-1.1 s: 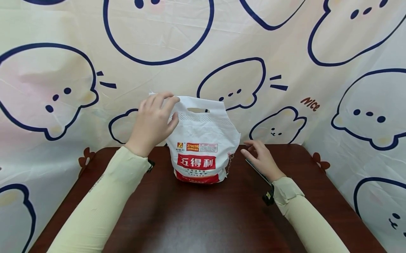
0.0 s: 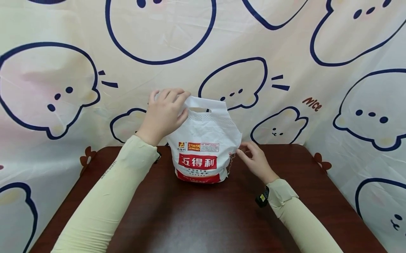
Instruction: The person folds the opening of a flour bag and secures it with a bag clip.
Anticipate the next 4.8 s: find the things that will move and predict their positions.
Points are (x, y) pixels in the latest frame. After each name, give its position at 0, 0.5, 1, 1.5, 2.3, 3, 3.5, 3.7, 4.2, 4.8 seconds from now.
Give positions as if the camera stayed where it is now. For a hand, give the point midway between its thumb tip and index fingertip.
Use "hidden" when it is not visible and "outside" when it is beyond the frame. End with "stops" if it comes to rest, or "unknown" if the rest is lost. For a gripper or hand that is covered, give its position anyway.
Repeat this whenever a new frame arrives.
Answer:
left hand: (184, 101) (187, 100) (195, 100) (194, 99) stops

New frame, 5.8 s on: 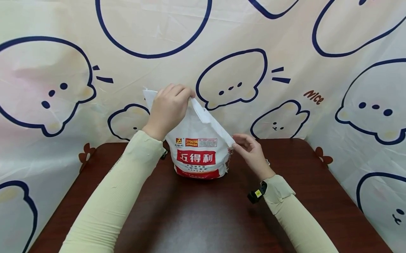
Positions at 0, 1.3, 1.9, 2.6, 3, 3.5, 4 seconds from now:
left hand: (188, 95) (184, 94) (199, 103) (203, 117) (200, 118) (198, 117) (195, 113)

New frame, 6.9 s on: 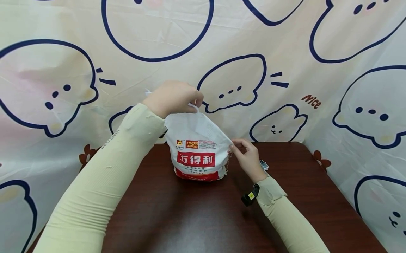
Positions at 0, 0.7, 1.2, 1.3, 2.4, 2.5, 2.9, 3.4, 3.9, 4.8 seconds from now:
right hand: (226, 144) (226, 144) (226, 144) (226, 144) (226, 144) (226, 144) (226, 144) (226, 145) (229, 145) (238, 144)

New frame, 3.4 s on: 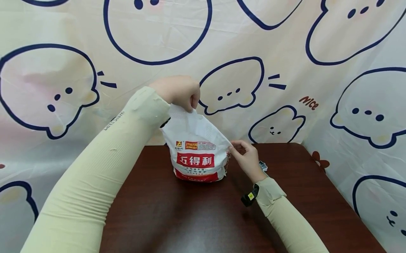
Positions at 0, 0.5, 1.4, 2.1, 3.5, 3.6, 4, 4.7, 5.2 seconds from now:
right hand: (225, 146) (228, 146) (236, 145) (244, 147) (251, 153) (252, 153) (254, 154) (258, 158) (259, 161)

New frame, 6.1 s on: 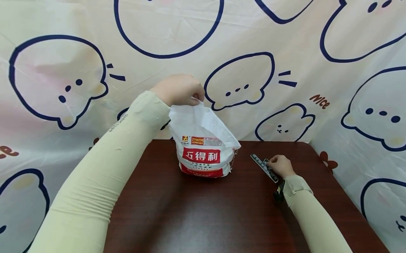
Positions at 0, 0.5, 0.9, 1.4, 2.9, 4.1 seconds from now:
right hand: (265, 164) (264, 164) (265, 164) (265, 163) (262, 160) (256, 160)

